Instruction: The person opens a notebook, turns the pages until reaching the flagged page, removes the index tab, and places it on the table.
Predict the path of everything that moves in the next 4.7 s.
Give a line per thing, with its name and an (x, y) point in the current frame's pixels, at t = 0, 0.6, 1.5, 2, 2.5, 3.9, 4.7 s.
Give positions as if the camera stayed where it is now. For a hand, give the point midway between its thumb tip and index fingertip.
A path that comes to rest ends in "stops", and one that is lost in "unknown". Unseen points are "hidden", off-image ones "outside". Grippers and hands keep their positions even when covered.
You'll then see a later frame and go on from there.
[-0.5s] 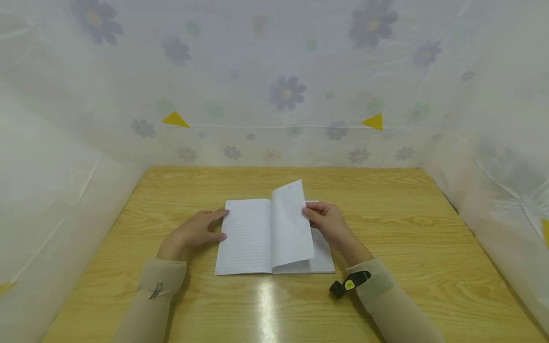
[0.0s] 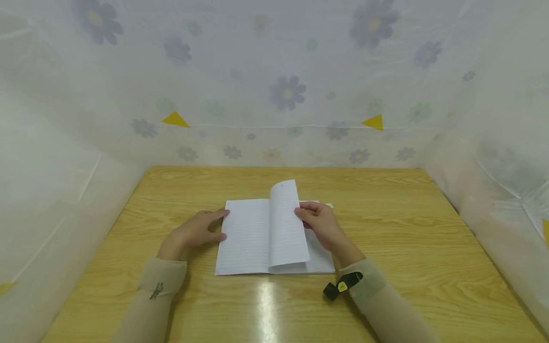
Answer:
right hand: (298, 208) (282, 212) (268, 221) (266, 222) (264, 220) (256, 231) (274, 220)

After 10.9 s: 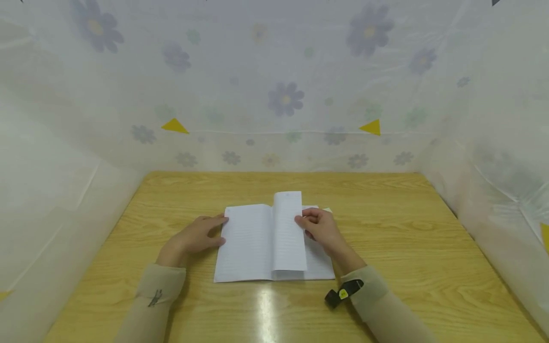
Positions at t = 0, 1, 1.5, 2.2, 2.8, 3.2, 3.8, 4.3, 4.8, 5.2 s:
right hand: (300, 218) (280, 220) (272, 225) (266, 231) (263, 237) (262, 238) (262, 238) (269, 230) (282, 223) (294, 220)

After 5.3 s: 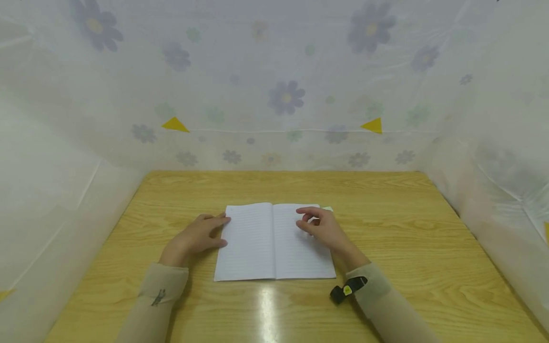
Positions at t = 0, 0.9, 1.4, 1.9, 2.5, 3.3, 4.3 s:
right hand: (299, 218) (318, 217) (319, 221) (318, 224) (317, 226) (320, 220) (314, 226)

